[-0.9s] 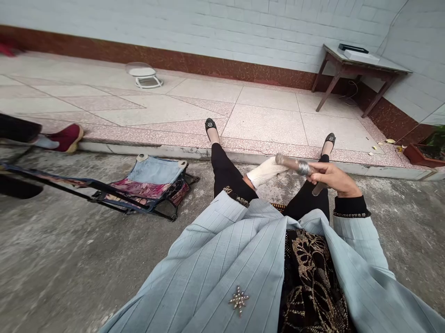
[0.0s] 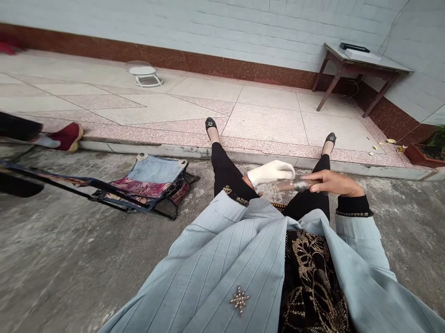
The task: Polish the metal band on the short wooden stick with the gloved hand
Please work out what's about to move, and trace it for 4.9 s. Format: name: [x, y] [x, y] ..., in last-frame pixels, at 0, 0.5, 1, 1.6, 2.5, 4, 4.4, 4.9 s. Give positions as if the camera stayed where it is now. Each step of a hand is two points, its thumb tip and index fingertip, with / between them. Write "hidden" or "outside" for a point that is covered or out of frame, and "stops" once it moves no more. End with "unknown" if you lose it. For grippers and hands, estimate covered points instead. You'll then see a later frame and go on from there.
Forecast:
crooked wooden stick with metal band: [301, 186] [307, 157] [301, 186] [304, 163] [306, 169] [299, 181] [297, 141] [292, 144]
straight reddish-brown stick: [276, 198] [276, 195] [263, 191] [279, 195] hidden [265, 186] stops
right hand: [312, 191]/[299, 182] [309, 165]/[307, 153] [310, 190]/[298, 182] [308, 170]/[304, 159] [311, 177]/[301, 172] [308, 182]/[299, 175] [298, 146]/[294, 144] [294, 148]/[292, 148]

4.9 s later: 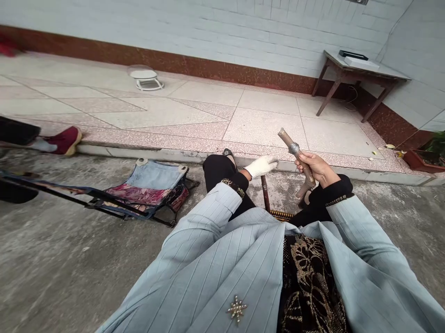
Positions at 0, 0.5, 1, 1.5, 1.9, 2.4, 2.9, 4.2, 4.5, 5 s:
crooked wooden stick with metal band: [297, 153] [299, 148] [295, 147] [300, 130] [296, 127] [293, 141] [293, 139] [288, 148] [284, 160] [292, 141]
straight reddish-brown stick: [266, 193] [269, 190] [267, 188] [269, 157] [263, 158] [264, 168] [261, 162] [265, 164] [265, 164] [273, 163]
left hand: [276, 164]/[277, 166] [278, 159]/[279, 163] [276, 155]/[277, 158] [279, 134]/[281, 138] [273, 144]/[273, 148] [279, 155]/[279, 159] [279, 145]/[279, 149] [279, 151]/[279, 155] [281, 154]/[282, 156] [284, 153]/[285, 157]
right hand: [299, 156]/[296, 156] [299, 151]/[297, 150] [295, 150]/[292, 149] [301, 134]/[296, 132] [296, 128]/[294, 129] [294, 144]/[293, 144] [295, 142]/[289, 142] [290, 151]/[289, 151] [292, 160]/[285, 163] [293, 144]/[292, 145]

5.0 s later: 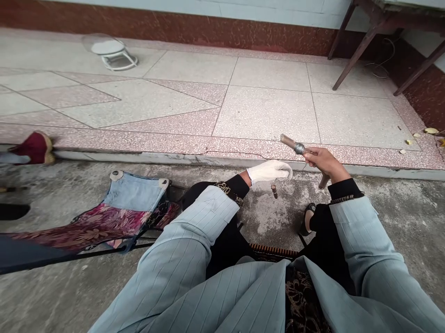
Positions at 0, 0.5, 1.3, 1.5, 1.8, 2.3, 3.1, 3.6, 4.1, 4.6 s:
crooked wooden stick with metal band: [302, 150] [293, 184] [293, 161] [293, 177] [301, 177] [300, 152] [307, 149] [299, 155] [293, 184] [304, 148]
straight reddish-brown stick: [274, 190] [259, 189] [267, 197] [262, 195] [265, 197] [265, 201] [265, 197] stops
left hand: [289, 175]/[291, 180] [286, 180]/[286, 182] [290, 178]/[286, 183] [287, 183]/[283, 186] [288, 177]/[287, 181] [288, 171]/[288, 177] [290, 166]/[289, 175] [290, 174]/[287, 181] [287, 174]/[286, 178] [290, 177]/[287, 184]
right hand: [303, 156]/[301, 155] [299, 187]/[297, 186] [297, 166]/[297, 166] [297, 182]/[296, 181] [309, 183]/[298, 180] [302, 155]/[302, 157] [310, 155]/[306, 154] [301, 162]/[300, 161] [305, 187]/[293, 185] [304, 154]/[303, 151]

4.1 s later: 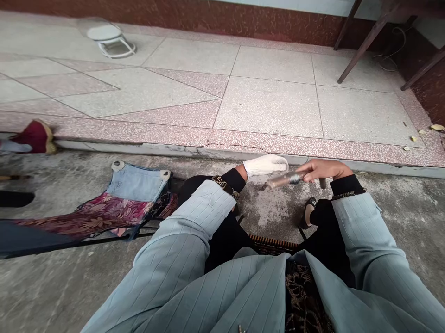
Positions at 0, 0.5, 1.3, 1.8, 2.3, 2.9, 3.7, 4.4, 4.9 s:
crooked wooden stick with metal band: [295, 179] [307, 142] [314, 141] [298, 169] [311, 139] [298, 178] [296, 154] [313, 148] [314, 144]
straight reddish-brown stick: [267, 188] [268, 190] [267, 182] [268, 189] [266, 181] [266, 186] [276, 192] [268, 177] [277, 183]
right hand: [307, 182]/[295, 179] [307, 148]/[305, 145] [318, 146]/[312, 143] [303, 174]/[299, 171] [313, 145]/[309, 145] [309, 182]/[297, 179] [301, 160]/[299, 157] [319, 154]/[310, 152] [319, 151]/[311, 150]

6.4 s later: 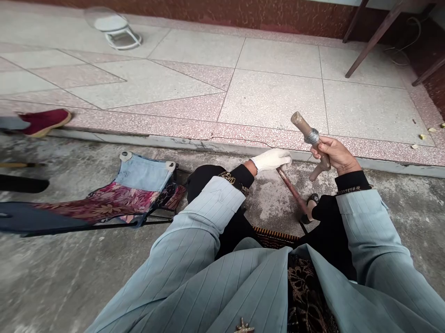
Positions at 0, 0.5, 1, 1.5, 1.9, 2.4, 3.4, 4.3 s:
crooked wooden stick with metal band: [314, 140] [316, 139] [310, 141] [290, 161] [299, 189] [278, 197] stops
straight reddish-brown stick: [292, 190] [287, 168] [276, 180] [282, 209] [289, 203] [287, 181] [294, 161] [290, 191]
left hand: [291, 160]/[289, 166] [287, 161]/[282, 167] [280, 171]/[278, 173] [280, 186]/[275, 189] [283, 173]/[280, 178] [284, 161]/[281, 167] [295, 166]/[296, 162] [290, 166]/[289, 168]
right hand: [318, 146]/[311, 144] [320, 145]/[314, 145] [313, 145]/[309, 145] [293, 164]/[296, 167] [294, 167]/[293, 166] [287, 181]/[291, 186] [299, 164]/[305, 171] [296, 192]/[298, 194]

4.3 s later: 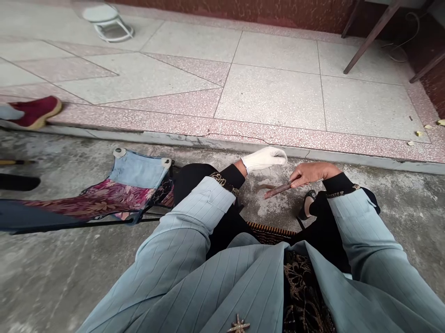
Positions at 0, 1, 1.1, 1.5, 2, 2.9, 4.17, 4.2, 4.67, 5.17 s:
crooked wooden stick with metal band: [271, 188] [265, 183] [264, 182] [273, 191] [281, 199] [281, 199] [281, 199] [281, 199] [281, 199] hidden
straight reddish-brown stick: [286, 187] [282, 185] [291, 159] [303, 139] [289, 178] [290, 173] [306, 169] [307, 171] [307, 149] [305, 172]
left hand: [287, 162]/[286, 164] [285, 164]/[285, 164] [288, 154]/[287, 156] [291, 170]/[292, 175] [285, 158]/[285, 162] [284, 167]/[285, 169] [284, 183]/[282, 184] [284, 183]/[281, 184] [286, 170]/[285, 175] [282, 180]/[282, 182]
right hand: [293, 188]/[295, 190] [291, 186]/[294, 188] [295, 164]/[294, 170] [304, 144]/[306, 150] [294, 180]/[297, 184] [294, 175]/[293, 177] [297, 172]/[297, 172] [297, 177]/[298, 177] [307, 151]/[305, 155] [298, 177]/[300, 178]

